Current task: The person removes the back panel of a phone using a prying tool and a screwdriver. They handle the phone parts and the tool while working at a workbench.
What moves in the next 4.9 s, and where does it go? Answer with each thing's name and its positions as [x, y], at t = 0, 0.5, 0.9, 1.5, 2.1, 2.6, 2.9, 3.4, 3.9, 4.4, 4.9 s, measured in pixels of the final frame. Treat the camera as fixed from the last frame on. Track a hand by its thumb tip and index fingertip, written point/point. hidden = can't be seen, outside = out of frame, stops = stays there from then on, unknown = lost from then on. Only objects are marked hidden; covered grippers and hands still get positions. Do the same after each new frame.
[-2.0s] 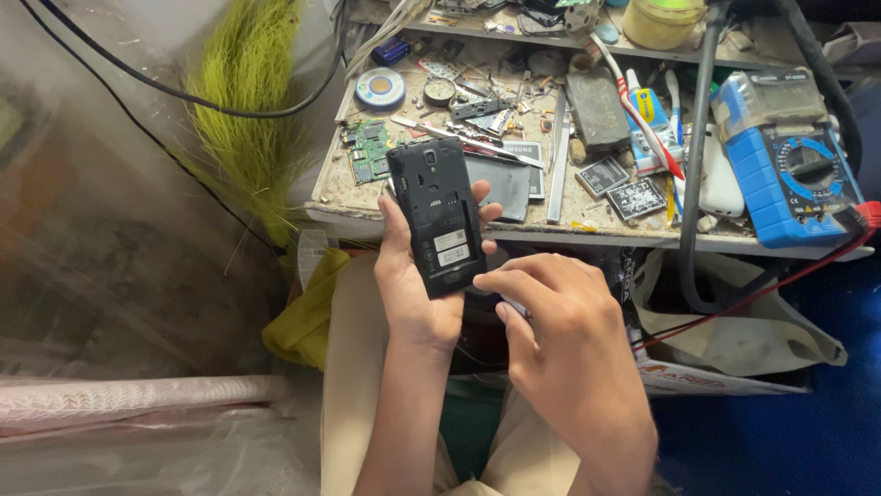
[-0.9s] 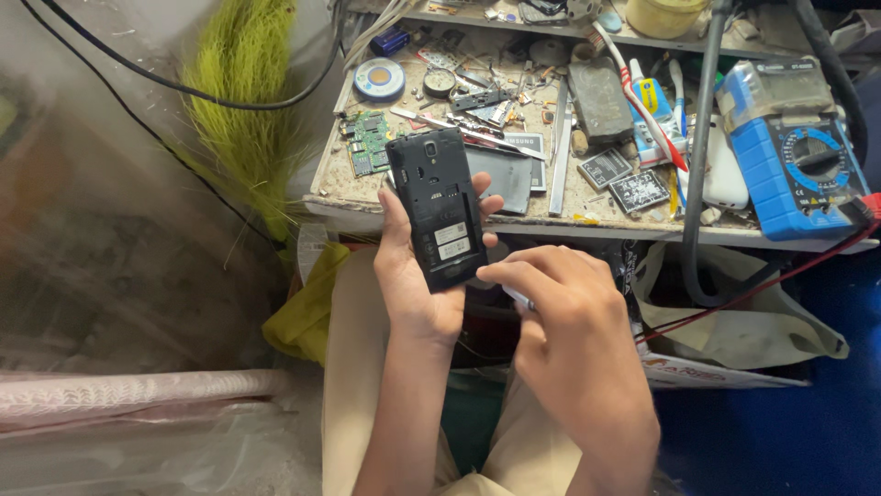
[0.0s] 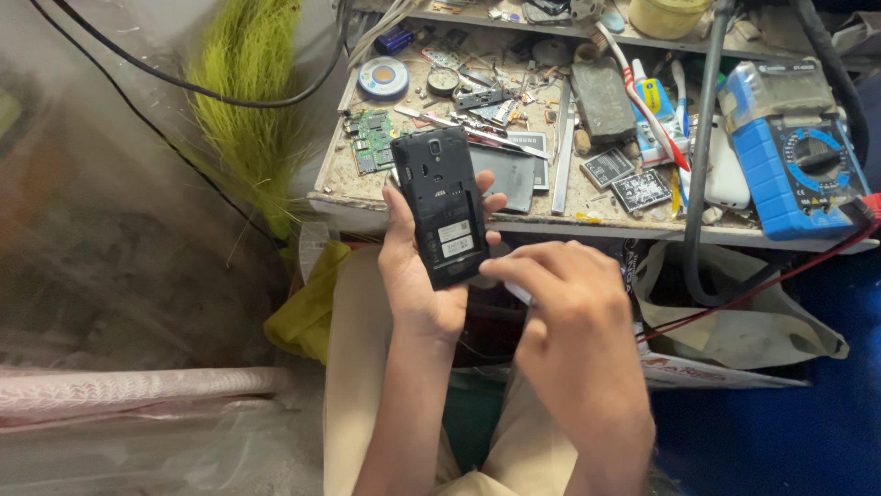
silver precision screwdriver: [522, 295] [539, 288] [537, 287] [542, 291] [529, 290] [538, 289] [520, 294] [527, 289] [518, 298] [534, 288] [512, 301]
right hand: [537, 317]/[494, 267] [513, 283]/[505, 250] [555, 313]/[507, 247] [512, 280]/[501, 250] [545, 306]/[486, 235] [512, 277]/[499, 237] [506, 302]/[480, 260] [499, 293]/[499, 245] [514, 307]/[482, 265] [503, 287]/[506, 252] [509, 304]/[477, 272]

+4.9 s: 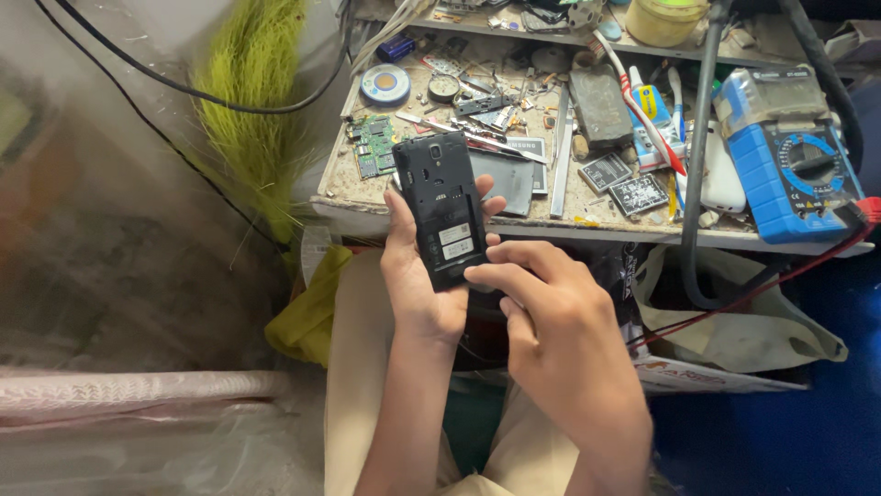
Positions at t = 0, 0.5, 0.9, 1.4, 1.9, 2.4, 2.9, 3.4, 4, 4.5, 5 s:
silver precision screwdriver: [512, 302] [531, 289] [534, 300] [539, 290] [528, 294] [534, 291] [530, 291] [536, 294] [546, 294] [532, 294] [536, 296]
right hand: [509, 305]/[478, 273] [499, 288]/[498, 252] [510, 295]/[486, 268] [554, 320]/[508, 258] [505, 298]/[487, 270] [493, 284]/[510, 249] [493, 288]/[505, 260] [506, 294]/[517, 280] [509, 274]/[527, 286] [506, 294]/[514, 280] [503, 284]/[519, 274]

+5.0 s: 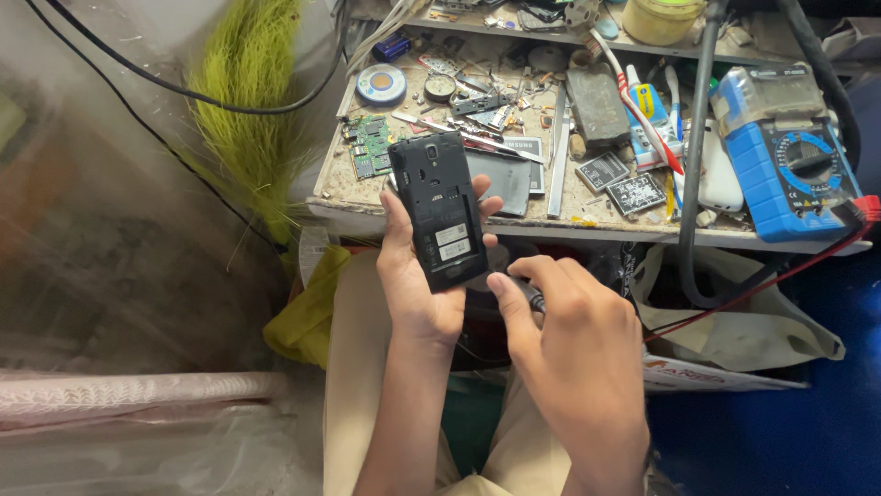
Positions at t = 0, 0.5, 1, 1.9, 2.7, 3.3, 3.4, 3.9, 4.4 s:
black phone with open back: [438, 211] [438, 211] [437, 213] [438, 213] [437, 211] [410, 216] [406, 212] stops
silver precision screwdriver: [533, 296] [524, 295] [532, 296] [532, 297] [552, 296] [552, 207] [546, 191] [511, 162] hidden
left hand: [377, 199]/[446, 164] [378, 198]/[447, 166] [378, 201]/[447, 166] [379, 198]/[446, 167] [376, 197]/[443, 165] [348, 211]/[404, 163] [344, 207]/[401, 160] [338, 206]/[396, 159] [345, 202]/[404, 157]
right hand: [499, 285]/[516, 274] [521, 304]/[507, 278] [496, 279]/[515, 276] [498, 280]/[513, 273] [522, 300]/[522, 273] [540, 204]/[535, 201] [530, 192]/[533, 199] [482, 161]/[488, 153] [526, 179]/[520, 171]

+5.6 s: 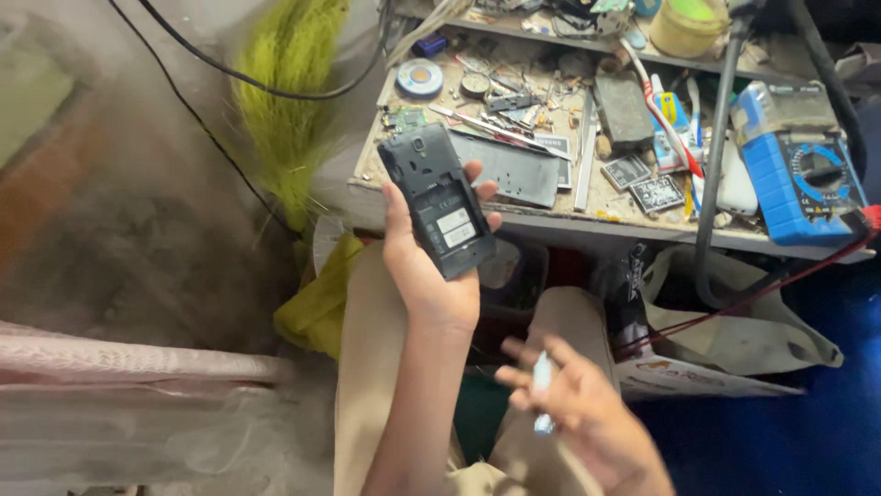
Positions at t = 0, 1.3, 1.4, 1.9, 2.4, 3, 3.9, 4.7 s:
black phone with open back: [438, 201] [459, 203] [457, 202] [459, 201] [466, 196] [451, 199] [443, 207] [454, 205]
silver precision screwdriver: [542, 387] [604, 249] [602, 244] [588, 242] [599, 211] [571, 254] [542, 268] [564, 260]
left hand: [384, 190]/[436, 153] [404, 192]/[464, 159] [400, 192]/[462, 160] [405, 194]/[464, 162] [410, 209]/[467, 162] [405, 202]/[455, 168] [395, 197]/[446, 169] [405, 195]/[466, 170]
right hand: [539, 379]/[529, 330] [623, 220]/[604, 234] [616, 224]/[600, 235] [592, 227]/[583, 242] [586, 190]/[594, 197] [556, 239]/[573, 239] [535, 248]/[543, 259] [552, 246]/[563, 242]

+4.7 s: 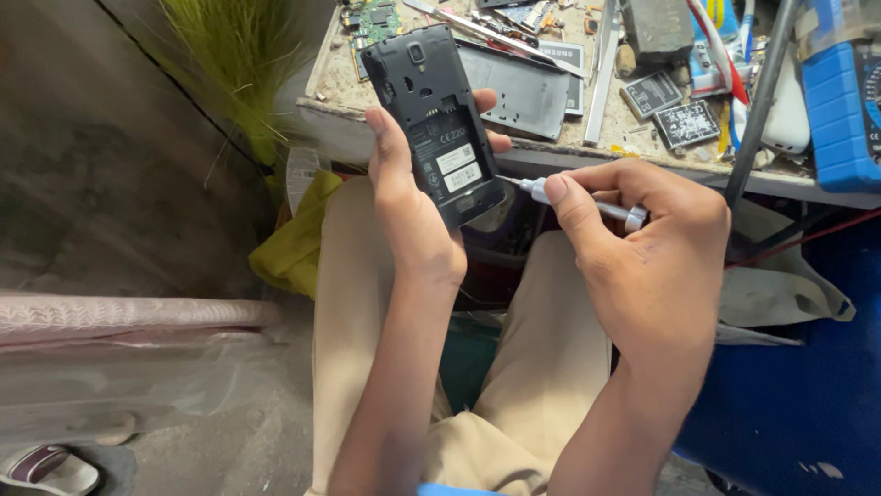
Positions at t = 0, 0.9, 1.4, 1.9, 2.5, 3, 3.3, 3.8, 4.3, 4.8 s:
silver precision screwdriver: [569, 198] [571, 201] [566, 205] [560, 207] [562, 210] [570, 203] [568, 208] [561, 218] [552, 221] [559, 219]
left hand: [367, 112]/[448, 80] [368, 116]/[445, 81] [373, 112]/[451, 85] [384, 118]/[452, 92] stops
right hand: [555, 181]/[569, 176] [561, 178]/[568, 190] [556, 172]/[573, 191] [516, 194]/[544, 179] [534, 214]/[550, 188] [539, 194]/[559, 183] [543, 215]/[550, 188] [527, 207]/[545, 191] [517, 208]/[532, 191] [529, 201]/[548, 194]

